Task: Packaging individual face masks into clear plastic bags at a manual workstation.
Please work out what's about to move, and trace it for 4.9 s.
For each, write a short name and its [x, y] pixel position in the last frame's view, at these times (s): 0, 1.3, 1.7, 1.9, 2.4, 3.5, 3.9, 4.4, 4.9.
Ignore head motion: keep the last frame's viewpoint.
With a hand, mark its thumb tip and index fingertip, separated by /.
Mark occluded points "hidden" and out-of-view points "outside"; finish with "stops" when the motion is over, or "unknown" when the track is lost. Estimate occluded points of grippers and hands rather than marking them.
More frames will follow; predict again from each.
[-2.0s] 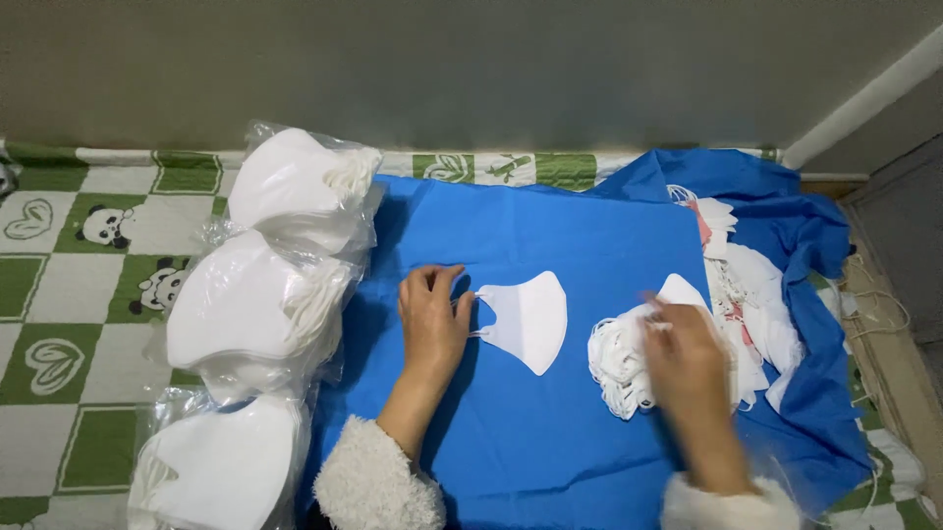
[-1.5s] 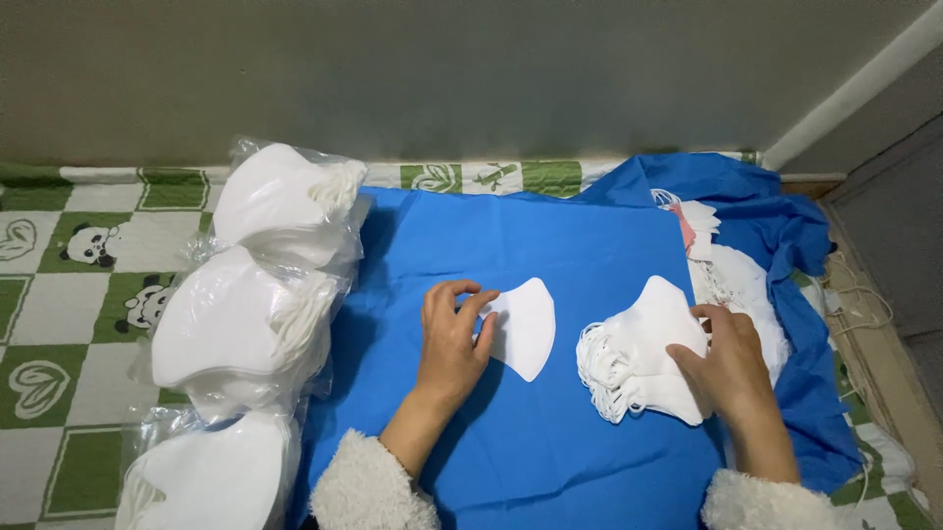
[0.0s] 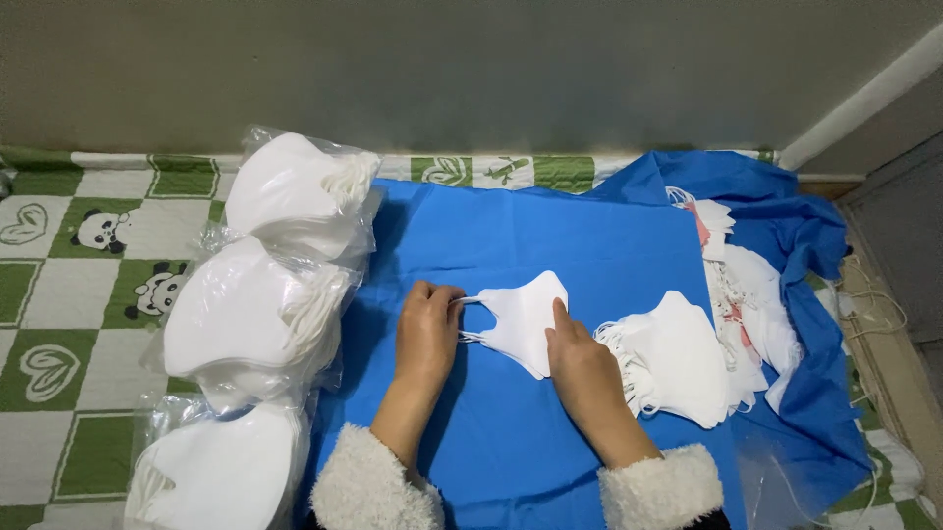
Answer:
white folded face mask: [678, 356] [668, 349] [643, 357] [606, 372] [551, 324] [534, 316] [534, 316] [534, 316] hidden
white folded face mask: hidden hidden [671, 335] [671, 335] [671, 335] [671, 335] [671, 335] [655, 375] [542, 316]
left hand: [461, 307]/[461, 297] [495, 308]/[491, 283] [566, 369]/[559, 302] [566, 391]/[572, 354] [476, 304]/[480, 293] [489, 307]/[480, 273] [491, 308]/[483, 276] [573, 384]/[559, 292] [480, 307]/[480, 297]
right hand: [552, 331]/[558, 299] [685, 375]/[717, 324] [662, 398]/[682, 327] [622, 408]/[617, 362] [596, 333]/[596, 303] [699, 377]/[735, 341] [698, 379]/[721, 345] [706, 392]/[704, 377] [589, 332]/[596, 292]

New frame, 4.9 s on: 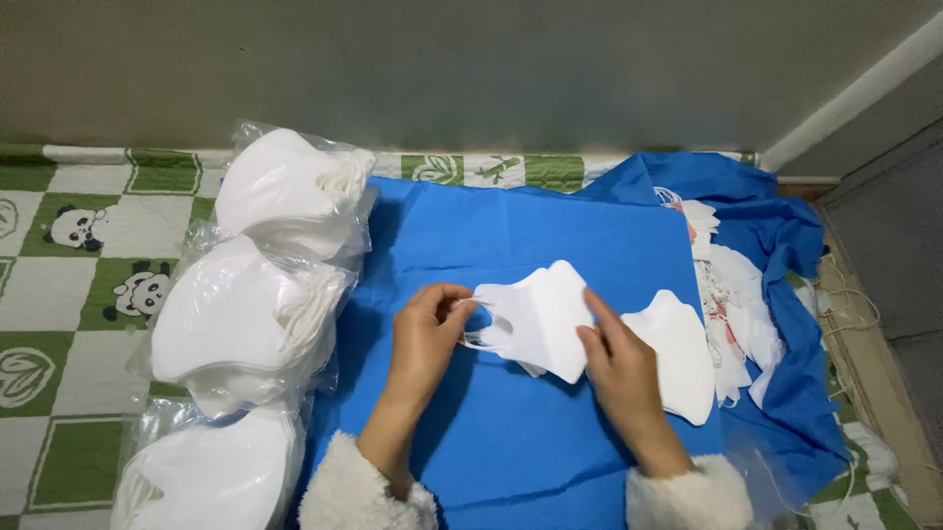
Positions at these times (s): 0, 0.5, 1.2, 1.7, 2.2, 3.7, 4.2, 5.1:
white folded face mask: [544, 319] [523, 319] [532, 319] [532, 319] [532, 319] hidden hidden hidden
white folded face mask: [673, 352] [673, 352] [673, 352] [673, 352] [670, 357] [525, 317] [529, 308] [529, 308]
white folded face mask: hidden hidden hidden hidden hidden [668, 357] [668, 357] [635, 379]
left hand: [475, 308]/[474, 299] [446, 315]/[452, 291] [480, 305]/[469, 270] [483, 308]/[475, 274] [521, 330]/[520, 297] [463, 306]/[467, 291] [481, 307]/[468, 274] [579, 404]/[564, 308]
right hand: [583, 333]/[590, 293] [559, 327]/[552, 298] [686, 380]/[722, 348] [684, 379]/[710, 343] [685, 390]/[718, 324] [560, 323]/[554, 297] [686, 368]/[706, 336] [667, 391]/[664, 372]

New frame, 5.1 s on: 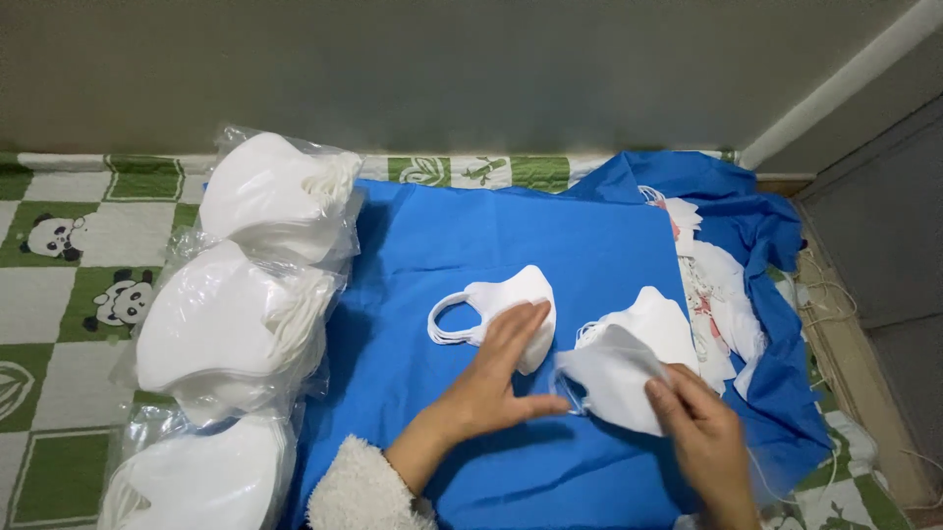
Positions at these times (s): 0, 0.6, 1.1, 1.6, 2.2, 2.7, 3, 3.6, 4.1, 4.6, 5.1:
white folded face mask: [622, 378] [518, 318] [511, 318] [513, 319] [520, 315] [520, 315] [520, 315] [520, 315] hidden hidden hidden
white folded face mask: [657, 324] [657, 324] [657, 324] [657, 324] [657, 324] [657, 324] [660, 349] [622, 381] [515, 321] [511, 322] [526, 312]
left hand: [567, 405]/[551, 310] [458, 307]/[459, 295] [452, 311]/[453, 291] [449, 312]/[450, 297] [471, 310]/[463, 278] [475, 312]/[469, 281] [478, 312]/[472, 281] [557, 405]/[545, 306] [457, 304]/[461, 293] [453, 308]/[456, 293] [458, 312]/[452, 284]
right hand: [653, 389]/[649, 371] [548, 331]/[546, 299] [541, 325]/[538, 296] [547, 326]/[549, 295] [671, 381]/[698, 354] [667, 377]/[701, 347] [669, 378]/[697, 336] [662, 402]/[686, 355] [557, 332]/[555, 299] [535, 326]/[538, 296] [616, 343]/[627, 312]

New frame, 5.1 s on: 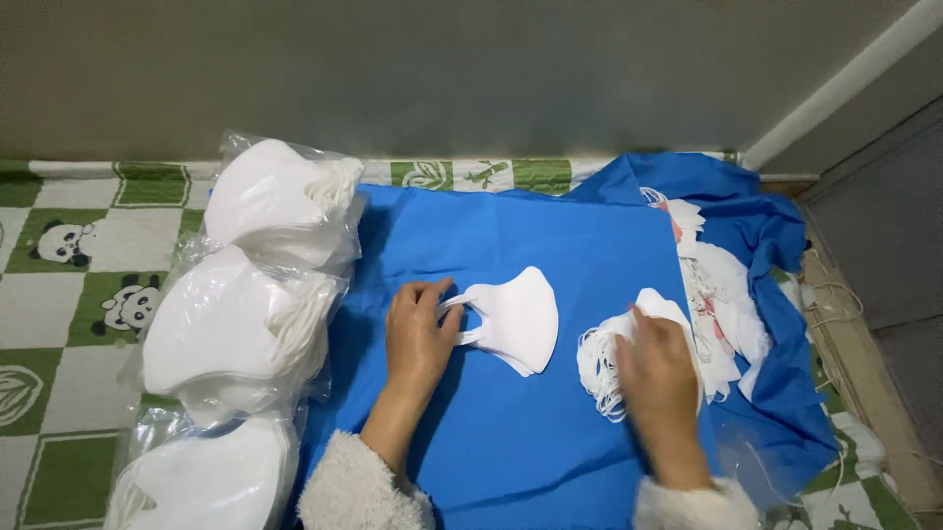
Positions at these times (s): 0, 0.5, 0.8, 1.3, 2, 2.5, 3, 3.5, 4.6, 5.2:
white folded face mask: [660, 324] [660, 324] [654, 354] [549, 329] [513, 314] [524, 315] [524, 315] [524, 315] hidden hidden
white folded face mask: hidden hidden hidden [658, 341] [658, 341] [658, 341] [658, 341] [664, 351] [514, 314] [524, 314]
left hand: [458, 311]/[451, 283] [464, 307]/[453, 278] [503, 325]/[493, 280] [476, 314]/[483, 302] [451, 308]/[457, 291] [466, 312]/[451, 278] [473, 312]/[455, 274] [511, 328]/[505, 291] [458, 304]/[462, 288] [470, 311]/[452, 276]
right hand: [616, 340]/[626, 309] [670, 371]/[699, 346] [681, 376]/[687, 363] [582, 339]/[592, 301] [537, 319]/[546, 292] [605, 340]/[613, 306] [668, 378]/[700, 345] [680, 396]/[699, 331] [547, 324]/[551, 292] [611, 334]/[618, 303]

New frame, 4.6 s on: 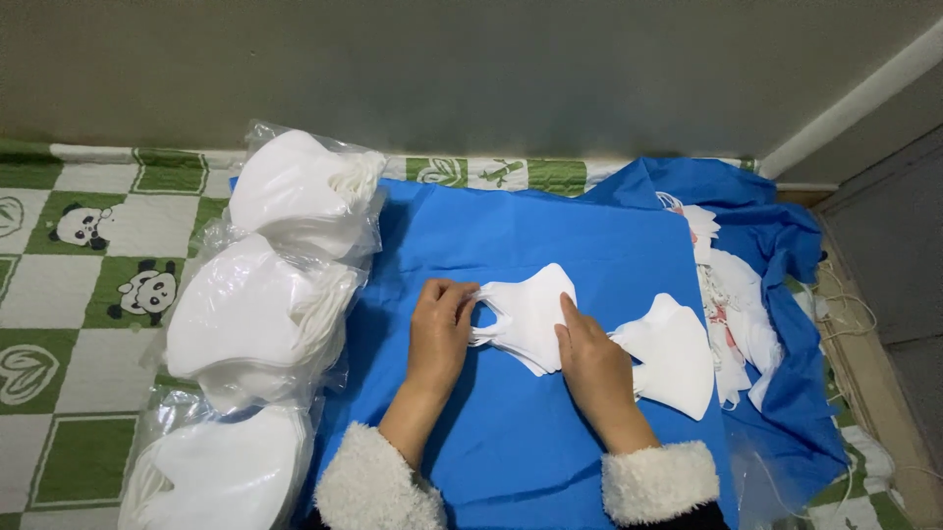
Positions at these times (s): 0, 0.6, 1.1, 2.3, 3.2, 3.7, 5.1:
white folded face mask: [672, 353] [672, 353] [672, 353] [686, 356] [540, 307] [548, 315] [575, 303]
left hand: [472, 303]/[476, 288] [483, 311]/[466, 274] [489, 312]/[468, 269] [500, 311]/[482, 269] [471, 302]/[474, 289] [464, 309]/[469, 292] [476, 305]/[472, 272]
right hand: [560, 327]/[565, 294] [624, 339]/[633, 308] [673, 377]/[710, 345] [700, 380]/[713, 374] [569, 319]/[567, 283] [568, 325]/[574, 292] [680, 390]/[713, 354]

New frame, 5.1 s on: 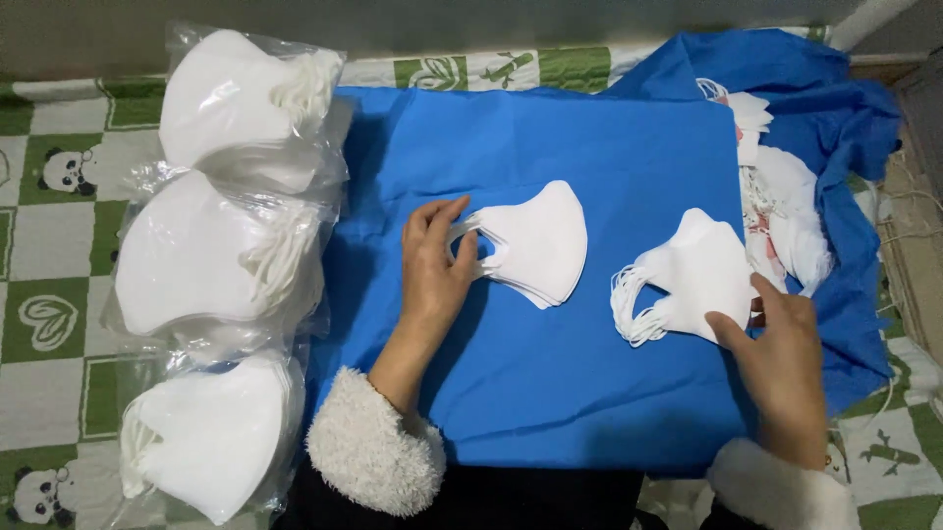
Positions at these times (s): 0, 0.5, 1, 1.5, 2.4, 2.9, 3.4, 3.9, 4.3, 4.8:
white folded face mask: [703, 275] [693, 273] [714, 284] [598, 272] [535, 246] [548, 242] [548, 242] [548, 242] [548, 242] hidden
white folded face mask: hidden hidden [713, 275] [713, 275] [713, 275] [713, 275] [713, 275] [723, 277] [634, 299] [545, 249]
left hand: [472, 239]/[466, 203] [477, 244]/[473, 207] [506, 258]/[501, 215] [526, 274]/[532, 260] [468, 240]/[469, 217] [473, 247]/[462, 217] [481, 238]/[470, 209] [501, 249]/[495, 212] [571, 329]/[568, 287] [479, 238]/[471, 226]
right hand: [712, 324]/[755, 282] [705, 319]/[745, 280] [710, 334]/[754, 283] [626, 304]/[627, 260] [570, 256]/[574, 220] [634, 263]/[641, 225] [714, 321]/[752, 283] [722, 327]/[735, 270] [661, 339]/[659, 289] [585, 259]/[583, 222]

